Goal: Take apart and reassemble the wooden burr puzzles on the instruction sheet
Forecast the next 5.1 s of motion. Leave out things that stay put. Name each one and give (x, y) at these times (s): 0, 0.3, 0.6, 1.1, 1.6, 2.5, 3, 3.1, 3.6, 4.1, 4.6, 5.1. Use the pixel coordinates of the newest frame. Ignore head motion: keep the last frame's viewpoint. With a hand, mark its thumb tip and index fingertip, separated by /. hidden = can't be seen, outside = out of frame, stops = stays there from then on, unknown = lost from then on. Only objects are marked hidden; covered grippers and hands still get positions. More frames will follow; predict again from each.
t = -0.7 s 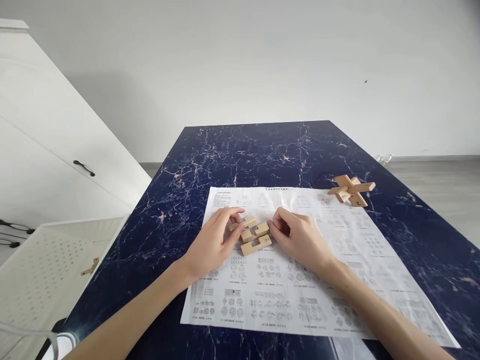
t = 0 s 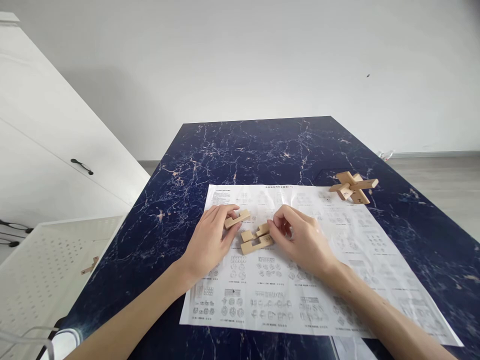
notched wooden puzzle piece: (237, 219) (237, 219) (237, 217) (237, 217) (237, 216) (237, 216) (237, 220) (236, 218) (238, 217) (233, 209) (224, 204) (223, 202)
left hand: (240, 223)/(240, 212) (241, 224)/(240, 212) (238, 222)/(239, 209) (236, 221)/(239, 209) (236, 221)/(239, 208) (235, 218)/(240, 205) (241, 225)/(243, 210) (240, 223)/(242, 210) (241, 222)/(243, 214) (228, 205)/(238, 209) (222, 199)/(228, 213) (223, 197)/(235, 206)
right hand: (273, 223)/(280, 232) (272, 224)/(279, 234) (272, 225)/(279, 234) (271, 225)/(279, 235) (271, 226)/(279, 235) (270, 227)/(280, 237) (270, 227)/(279, 237) (270, 227)/(279, 237) (269, 227)/(279, 237) (270, 228)/(278, 237) (261, 237)/(255, 227) (256, 246)/(252, 231)

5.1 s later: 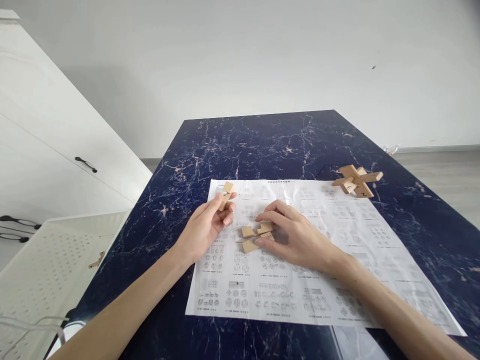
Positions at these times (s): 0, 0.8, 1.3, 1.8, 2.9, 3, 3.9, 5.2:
notched wooden puzzle piece: (225, 196) (231, 200) (226, 211) (225, 212) (245, 208) (246, 208) (251, 216) (247, 236)
notched wooden puzzle piece: (257, 242) (269, 217) (271, 208) (270, 205) (256, 216) (254, 219) (251, 223) (251, 228)
left hand: (225, 191)/(237, 200) (228, 193)/(231, 217) (234, 198)/(237, 216) (236, 198)/(234, 203) (255, 224)/(254, 202) (257, 227)/(252, 200) (260, 232)/(257, 204) (247, 223)/(252, 219)
right hand: (258, 239)/(254, 225) (267, 219)/(267, 222) (283, 198)/(270, 211) (277, 202)/(275, 219) (264, 222)/(262, 215) (262, 225)/(259, 218) (259, 229)/(261, 224) (257, 237)/(264, 231)

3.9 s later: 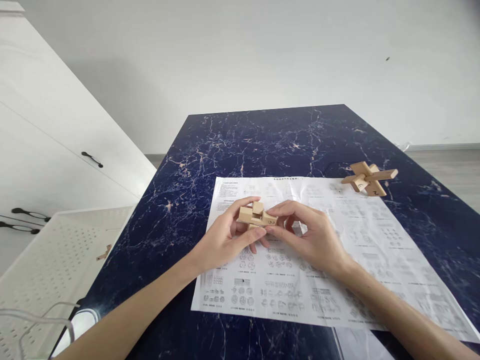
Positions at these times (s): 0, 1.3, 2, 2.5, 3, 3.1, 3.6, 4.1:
notched wooden puzzle piece: (257, 212) (253, 233) (254, 233) (255, 231) (260, 230) stops
left hand: (267, 229)/(263, 200) (253, 220)/(258, 216) (255, 217)/(262, 213) (257, 215)/(262, 215) (271, 246)/(262, 215) (271, 247)/(264, 216) (271, 242)/(264, 218) (272, 251)/(262, 215)
right hand: (265, 226)/(267, 220) (264, 234)/(270, 228) (266, 230)/(269, 228) (268, 229)/(269, 228) (272, 223)/(273, 222) (273, 223)/(273, 222) (275, 228)/(270, 220) (271, 222)/(270, 222)

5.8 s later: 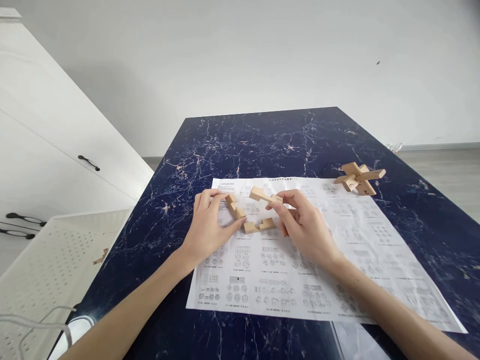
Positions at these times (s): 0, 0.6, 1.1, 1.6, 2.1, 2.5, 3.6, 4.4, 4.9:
notched wooden puzzle piece: (235, 209) (235, 207) (235, 207) (235, 207) (235, 207) (235, 207) (235, 207) (245, 217) (252, 224)
notched wooden puzzle piece: (259, 226) (263, 227) (262, 233) (254, 216) (252, 212) (252, 218) (251, 233) (229, 209) (235, 212)
notched wooden puzzle piece: (266, 198) (260, 203) (267, 207) (267, 199) (254, 216) (254, 216) (253, 224) (231, 203) (237, 206)
left hand: (243, 218)/(232, 198) (243, 215)/(236, 192) (260, 228)/(270, 230) (258, 223)/(257, 200) (258, 228)/(253, 194) (260, 230)/(258, 200) (250, 226)/(255, 215) (248, 219)/(235, 194) (242, 210)/(244, 222)
right hand: (273, 203)/(276, 205) (269, 204)/(266, 208) (280, 211)/(271, 210) (280, 205)/(274, 203) (264, 221)/(263, 212) (265, 220)/(264, 212) (262, 229)/(263, 223) (258, 228)/(258, 215) (256, 232)/(251, 219)

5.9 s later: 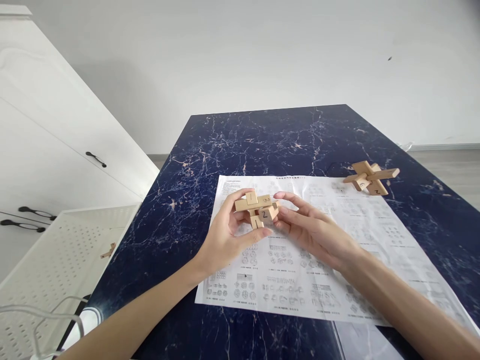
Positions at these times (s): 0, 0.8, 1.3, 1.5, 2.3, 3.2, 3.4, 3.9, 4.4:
notched wooden puzzle piece: (268, 212) (268, 216) (265, 227) (264, 227) (265, 229) (286, 200) (330, 199) (395, 223) (400, 220)
notched wooden puzzle piece: (254, 212) (258, 217) (264, 225) (263, 225) (265, 237) (289, 203) (334, 202) (392, 224) (396, 221)
notched wooden puzzle piece: (253, 203) (255, 207) (263, 216) (263, 217) (261, 227) (287, 200) (332, 199) (396, 222) (401, 220)
left hand: (272, 232)/(255, 193) (274, 233)/(258, 196) (277, 244)/(268, 205) (279, 246)/(269, 206) (282, 264)/(272, 210) (267, 232)/(259, 200) (265, 230)/(261, 207) (265, 230)/(265, 219) (266, 292)/(270, 281)
right hand: (279, 207)/(272, 199) (273, 213)/(254, 208) (268, 224)/(255, 214) (267, 226)/(260, 209) (277, 224)/(288, 244) (298, 193)/(316, 223) (349, 196)/(365, 231) (409, 238)/(421, 275) (375, 279)/(389, 304)

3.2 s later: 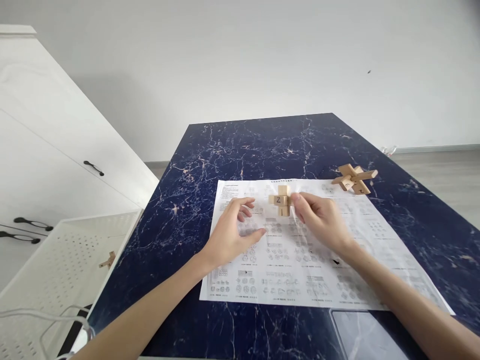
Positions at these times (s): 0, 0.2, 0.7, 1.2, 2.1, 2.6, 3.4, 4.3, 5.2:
notched wooden puzzle piece: (281, 200) (319, 197) (374, 216) stops
notched wooden puzzle piece: (283, 203) (323, 200) (373, 218) stops
notched wooden puzzle piece: (282, 200) (321, 197) (375, 216) stops
left hand: (265, 230)/(256, 201) (263, 229)/(258, 208) (263, 228)/(263, 219) (266, 284)/(269, 274) (254, 285)/(251, 274) (255, 285)/(252, 275) (252, 288)/(252, 279) (249, 283)/(248, 274) (249, 285)/(249, 275)
right hand: (291, 193)/(308, 220) (334, 194)/(350, 225) (388, 230)/(400, 262) (360, 266)/(375, 290) (364, 274)/(374, 295) (368, 276)/(376, 294) (363, 277)/(372, 297) (360, 277)/(371, 298) (355, 276)/(366, 296)

